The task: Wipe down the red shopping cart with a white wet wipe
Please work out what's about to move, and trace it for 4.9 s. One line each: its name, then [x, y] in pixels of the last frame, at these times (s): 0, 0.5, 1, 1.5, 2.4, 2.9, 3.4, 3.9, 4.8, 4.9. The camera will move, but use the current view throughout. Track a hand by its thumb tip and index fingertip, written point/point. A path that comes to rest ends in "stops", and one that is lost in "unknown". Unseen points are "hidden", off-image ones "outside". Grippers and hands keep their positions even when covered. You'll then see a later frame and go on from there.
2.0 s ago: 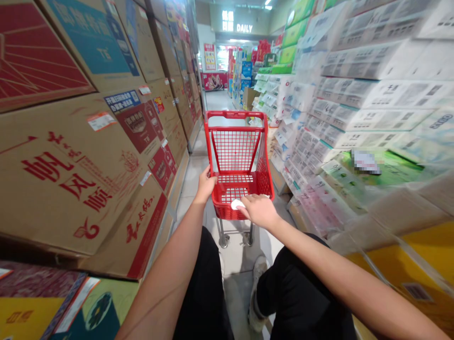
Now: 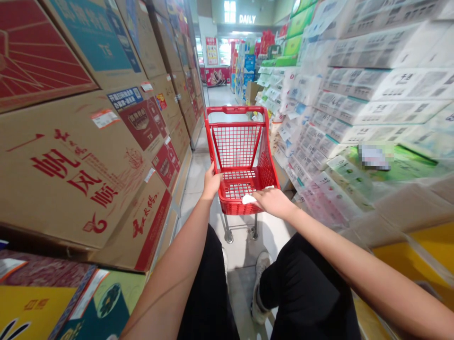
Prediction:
white wet wipe: [249, 198] [228, 201] [257, 198] [249, 198] [249, 181] [247, 177] [236, 188] [242, 189] [233, 184] [237, 181]
left hand: [222, 177]/[223, 161] [219, 179]/[221, 161] [220, 177]/[219, 161] [245, 188]/[242, 183] [241, 191]/[236, 181] [224, 192]/[222, 199] [216, 189]/[216, 196] [217, 189]/[215, 196] [219, 186]/[220, 188] [221, 187]/[220, 190]
right hand: [251, 203]/[257, 200] [237, 203]/[238, 201] [263, 202]/[262, 199] [252, 202]/[254, 200] [260, 174]/[257, 179] [254, 188]/[251, 186] [235, 194]/[236, 191] [241, 196]/[243, 194] [223, 190]/[227, 189] [231, 184]/[235, 183]

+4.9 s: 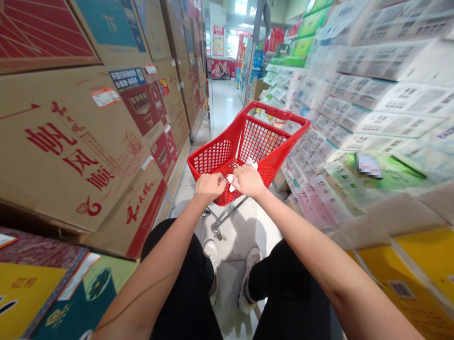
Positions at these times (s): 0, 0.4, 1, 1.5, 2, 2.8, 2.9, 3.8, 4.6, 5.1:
red shopping cart: [238, 158] [239, 157] [241, 159] [238, 165] stops
white wet wipe: [238, 175] [237, 172] [258, 160] [238, 172] [251, 166] [265, 163] [249, 166] [255, 166] [282, 160] [269, 163]
left hand: [221, 179]/[220, 182] [218, 178]/[220, 182] [205, 177]/[209, 181] [221, 175]/[210, 178] [222, 180]/[213, 177] stops
right hand: [233, 177]/[236, 177] [228, 176]/[230, 177] [249, 163]/[252, 164] [230, 172]/[233, 173] [238, 166]/[241, 170] [250, 164]/[253, 166] [236, 167]/[239, 169] [243, 167]/[245, 170] [279, 159]/[283, 159] [264, 169]/[266, 165]

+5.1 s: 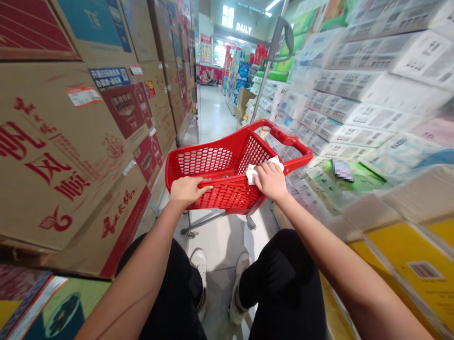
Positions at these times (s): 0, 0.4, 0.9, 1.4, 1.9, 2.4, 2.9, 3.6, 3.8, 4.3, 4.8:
red shopping cart: [231, 173] [230, 173] [232, 169] [231, 173] [235, 171] [233, 174] [235, 173] [239, 173] stops
white wet wipe: [260, 170] [290, 159] [227, 178] [262, 171] [216, 182] [257, 176] [223, 186] [206, 193] [188, 195] [248, 185] [221, 190]
right hand: [255, 176]/[257, 172] [291, 163]/[288, 157] [225, 183]/[227, 177] [262, 171]/[265, 168] [213, 182]/[218, 183] [256, 173]/[260, 174] [222, 183]/[227, 184] [204, 190]/[210, 190] [182, 198]/[190, 194] [249, 182]/[255, 180] [217, 188]/[226, 187]

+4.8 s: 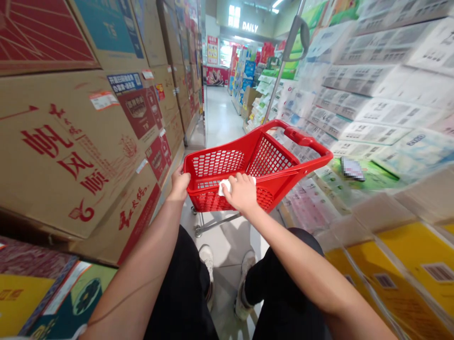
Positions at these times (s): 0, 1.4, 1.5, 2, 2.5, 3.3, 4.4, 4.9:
red shopping cart: [245, 172] [238, 173] [238, 172] [237, 171] [237, 170] [238, 170] [236, 171] [235, 174]
white wet wipe: [226, 187] [205, 191] [220, 187] [241, 179] [201, 190] [252, 178] [259, 175] [284, 160]
left hand: [193, 175]/[192, 162] [186, 177]/[185, 165] [185, 177]/[184, 164] [184, 176]/[183, 164] [185, 177]/[186, 165] [185, 177]/[186, 164] [184, 173]/[182, 164] [179, 178]/[176, 161]
right hand: [223, 185]/[231, 184] [207, 192]/[213, 187] [221, 188]/[226, 183] [241, 183]/[244, 177] [202, 194]/[206, 187] [252, 178]/[257, 174] [259, 175]/[264, 171] [289, 166]/[287, 159]

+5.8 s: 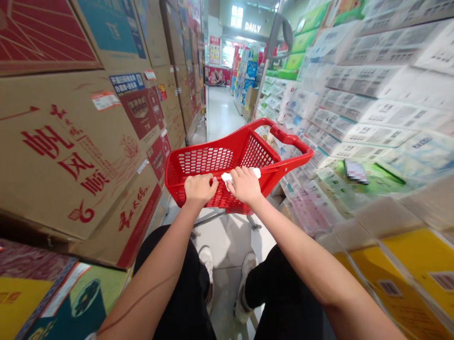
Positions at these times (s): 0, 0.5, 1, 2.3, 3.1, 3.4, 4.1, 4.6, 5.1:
white wet wipe: [238, 175] [267, 170] [250, 174] [226, 177] [242, 176] [230, 176] [250, 175] [234, 177] [266, 168]
right hand: [228, 181]/[232, 178] [267, 172]/[271, 168] [249, 178]/[250, 176] [222, 182]/[223, 176] [237, 181]/[244, 176] [230, 180]/[234, 175] [250, 179]/[255, 173] [233, 181]/[238, 175] [272, 174]/[270, 164]

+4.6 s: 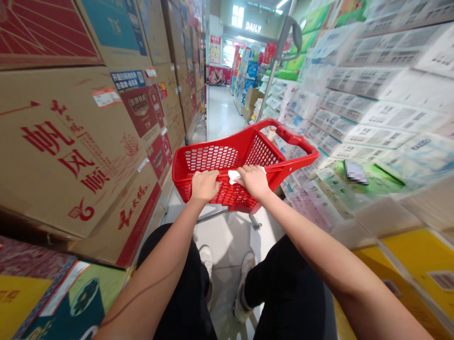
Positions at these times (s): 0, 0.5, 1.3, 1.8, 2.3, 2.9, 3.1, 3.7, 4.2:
white wet wipe: [236, 177] [269, 167] [246, 172] [257, 171] [245, 172] [286, 156] [281, 157] [242, 153] [285, 120]
left hand: [217, 181]/[219, 179] [215, 181]/[217, 178] [211, 179]/[213, 176] [211, 180]/[214, 177] [210, 178]/[212, 177] [221, 175]/[218, 176] [219, 170]/[218, 167] [235, 181]/[229, 160] [221, 162]/[222, 154]
right hand: [235, 180]/[240, 174] [275, 174]/[273, 163] [250, 176]/[252, 170] [254, 176]/[261, 171] [245, 175]/[251, 170] [288, 163]/[292, 159] [283, 164]/[288, 160] [242, 163]/[244, 165] [306, 120]/[292, 115]

